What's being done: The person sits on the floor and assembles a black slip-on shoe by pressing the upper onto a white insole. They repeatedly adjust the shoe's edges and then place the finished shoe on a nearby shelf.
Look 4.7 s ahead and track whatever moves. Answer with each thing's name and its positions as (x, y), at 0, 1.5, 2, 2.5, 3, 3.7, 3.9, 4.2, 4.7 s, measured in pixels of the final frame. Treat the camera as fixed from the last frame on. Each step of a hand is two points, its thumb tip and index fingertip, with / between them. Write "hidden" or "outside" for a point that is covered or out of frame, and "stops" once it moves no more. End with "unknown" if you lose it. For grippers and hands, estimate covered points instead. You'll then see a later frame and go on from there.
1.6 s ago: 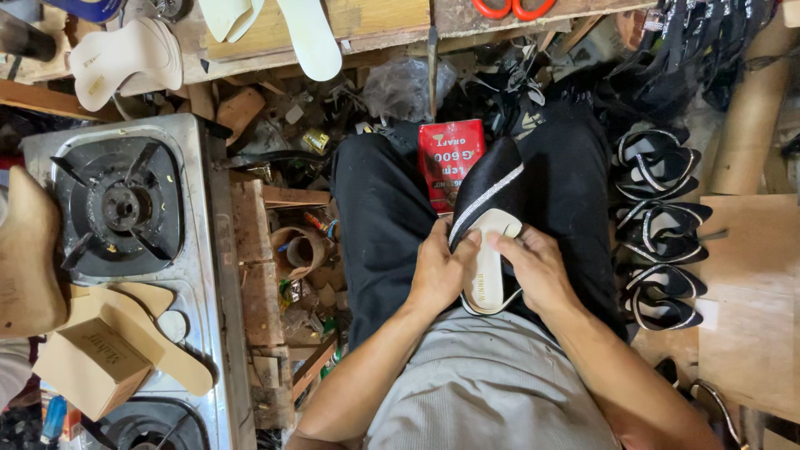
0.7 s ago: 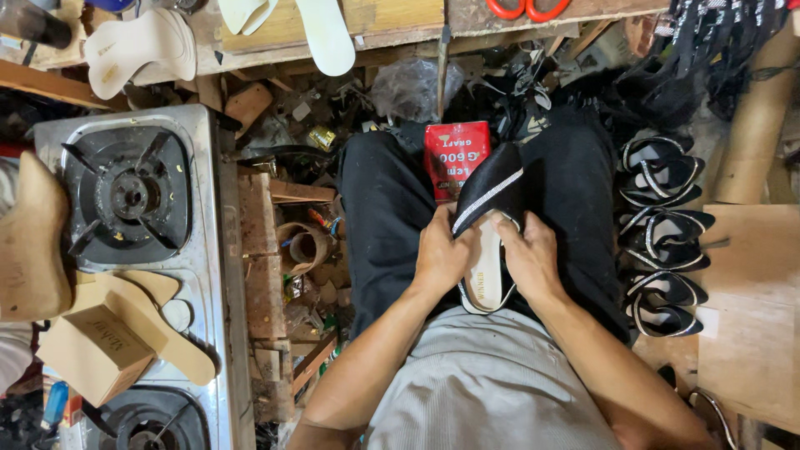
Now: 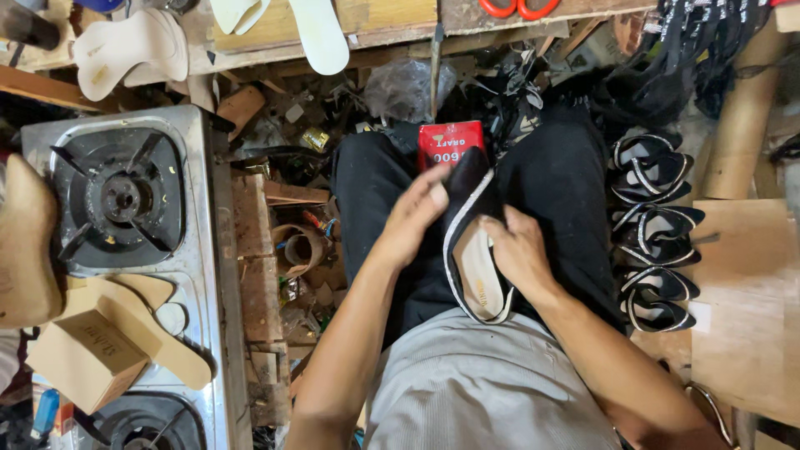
black slingback shoe with rhinestone trim and white insole: (475, 234) (459, 242) (463, 249) (466, 251) (465, 250) (445, 223) (455, 224) (458, 230) (450, 222)
left hand: (445, 190)/(454, 163) (418, 163)/(467, 172) (423, 166)/(467, 175) (426, 167)/(461, 170) (418, 169)/(455, 172) (369, 143)/(424, 137) (380, 153)/(431, 149) (385, 154)/(437, 152) (365, 149)/(423, 144)
right hand: (486, 218)/(486, 216) (459, 232)/(465, 212) (447, 248)/(452, 215) (463, 273)/(461, 253) (461, 286)/(471, 274) (479, 276)/(472, 245) (477, 272)/(483, 248) (477, 280)/(476, 271) (477, 287)/(488, 258)

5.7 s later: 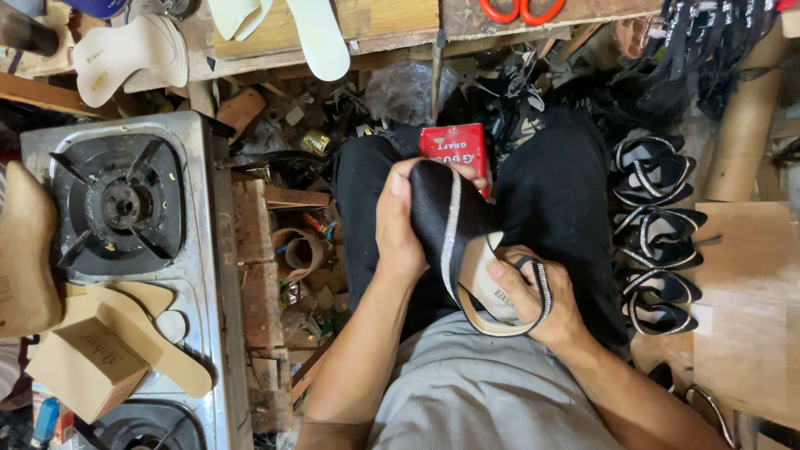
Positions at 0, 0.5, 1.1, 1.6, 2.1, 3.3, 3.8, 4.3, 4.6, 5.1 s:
black slingback shoe with rhinestone trim and white insole: (470, 247) (446, 236) (438, 288) (487, 263) (512, 265) (492, 263) (488, 263) (492, 265) (491, 263) (496, 266)
left hand: (395, 179)/(439, 169) (358, 164)/(428, 157) (384, 195)/(428, 193) (492, 233)/(490, 176) (498, 229)/(513, 181) (480, 218)/(479, 179) (471, 212)/(473, 181) (481, 238)/(465, 177) (479, 221)/(473, 176) (466, 201)/(493, 176)
right hand: (497, 264)/(495, 261) (501, 269)/(496, 271) (534, 256)/(512, 245) (526, 204)/(510, 178) (543, 197)/(532, 175) (516, 217)/(513, 194) (511, 222)/(506, 203) (515, 225)/(511, 203) (516, 222)/(511, 196) (529, 244)/(529, 206)

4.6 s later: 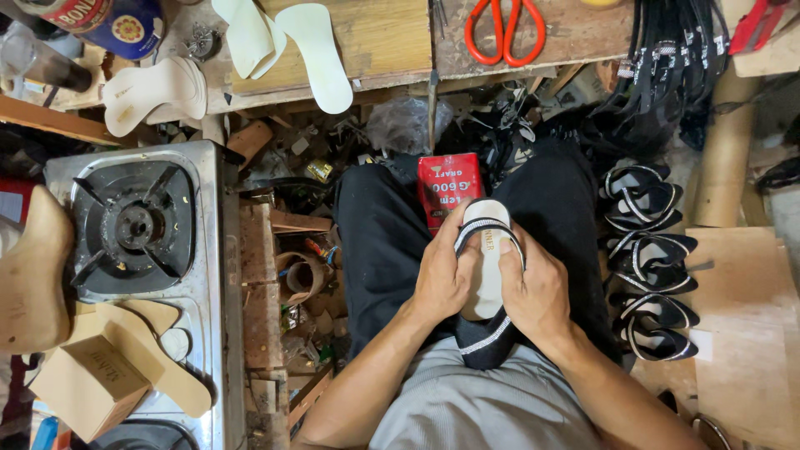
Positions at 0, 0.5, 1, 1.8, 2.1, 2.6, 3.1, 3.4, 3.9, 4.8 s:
black slingback shoe with rhinestone trim and white insole: (485, 283) (489, 284) (485, 288) (455, 242) (497, 270) (496, 281) (492, 283) (463, 206) (459, 199) (463, 206)
left hand: (473, 243)/(467, 201) (459, 222)/(484, 199) (487, 227)/(502, 208) (373, 171)/(394, 162) (437, 281)/(438, 258) (450, 282)/(452, 275) (445, 259)/(482, 290) (426, 221)/(455, 215) (441, 226)/(452, 199) (446, 222)/(451, 198)
right hand: (507, 242)/(503, 219) (520, 263)/(518, 227) (507, 262)/(505, 231) (525, 275)/(495, 253) (570, 246)/(564, 229) (554, 246)/(551, 231) (533, 215)/(536, 198) (449, 349)/(439, 332) (478, 266)/(481, 254) (481, 259)/(489, 252)

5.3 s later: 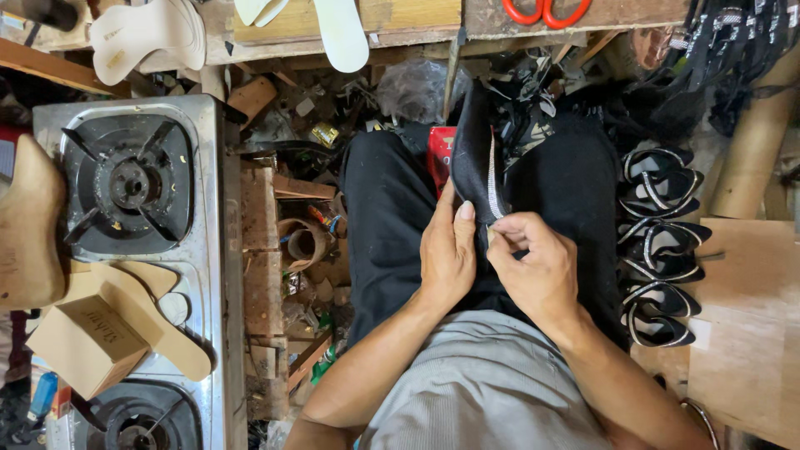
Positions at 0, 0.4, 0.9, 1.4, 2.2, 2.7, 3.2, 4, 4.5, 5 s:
black slingback shoe with rhinestone trim and white insole: (478, 179) (489, 185) (505, 214) (537, 232) (539, 247) (535, 252) (536, 239) (511, 188) (482, 198) (492, 198)
left hand: (466, 204)/(454, 170) (471, 201)/(465, 179) (458, 205)/(484, 200) (445, 244)/(471, 230) (454, 251)/(465, 247) (437, 279)/(467, 262) (440, 253)/(463, 240) (452, 245)/(476, 208) (458, 214)/(470, 206) (469, 219)/(474, 202)
right hand: (493, 233)/(501, 224) (498, 231)/(515, 221) (563, 222)/(576, 216) (622, 209)/(637, 178) (623, 235)/(644, 206) (626, 225)/(642, 198) (625, 215)/(643, 187) (510, 235)/(523, 199) (483, 254)/(510, 217) (489, 252)/(514, 220)

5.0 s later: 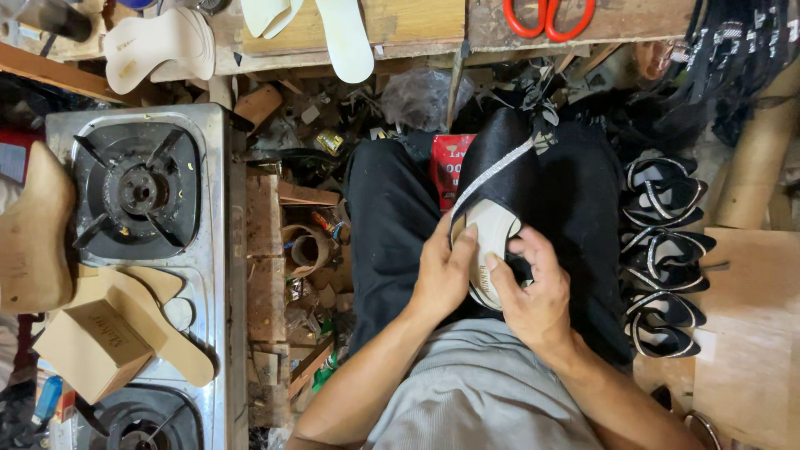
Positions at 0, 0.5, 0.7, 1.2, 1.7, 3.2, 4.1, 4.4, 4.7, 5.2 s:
black slingback shoe with rhinestone trim and white insole: (494, 207) (478, 223) (473, 237) (484, 262) (475, 264) (456, 242) (435, 232) (424, 324) (443, 328) (468, 289)
left hand: (471, 228)/(476, 211) (470, 229)/(449, 181) (415, 181)/(446, 159) (466, 218)/(494, 191) (446, 211)/(475, 192) (398, 181)/(450, 170) (344, 200)/(398, 161) (462, 264)/(494, 228) (469, 317)/(497, 223) (487, 248)/(488, 191)
right hand: (490, 261)/(516, 229) (488, 261)/(498, 227) (493, 277)/(496, 220) (476, 263)/(488, 218) (488, 270)/(484, 256) (493, 290)/(494, 303) (515, 275)/(501, 262) (531, 269)/(505, 264) (510, 242)/(487, 238) (516, 214)/(502, 200)

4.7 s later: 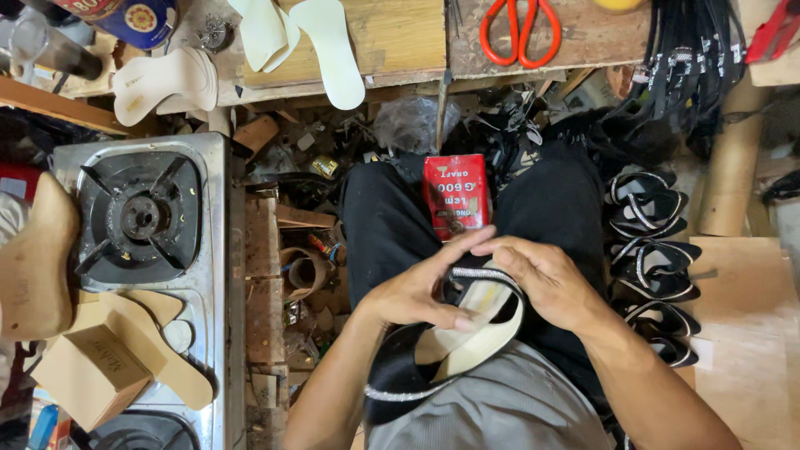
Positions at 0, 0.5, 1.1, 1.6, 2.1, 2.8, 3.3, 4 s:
black slingback shoe with rhinestone trim and white insole: (440, 340) (463, 301) (476, 293) (475, 289) (488, 295) (504, 306) (514, 308) (522, 319)
left hand: (464, 327)/(487, 235) (479, 260)/(476, 206) (468, 239)/(456, 202) (457, 236)/(453, 201) (462, 237)/(471, 211) (488, 305)/(480, 217) (496, 269)/(508, 222) (532, 298)/(534, 227)
right hand: (500, 254)/(478, 251) (504, 227)/(491, 214) (493, 238)/(495, 223) (489, 284)/(500, 238) (519, 213)/(485, 196) (539, 235)/(497, 217) (541, 260)/(517, 225) (543, 255)/(537, 246)

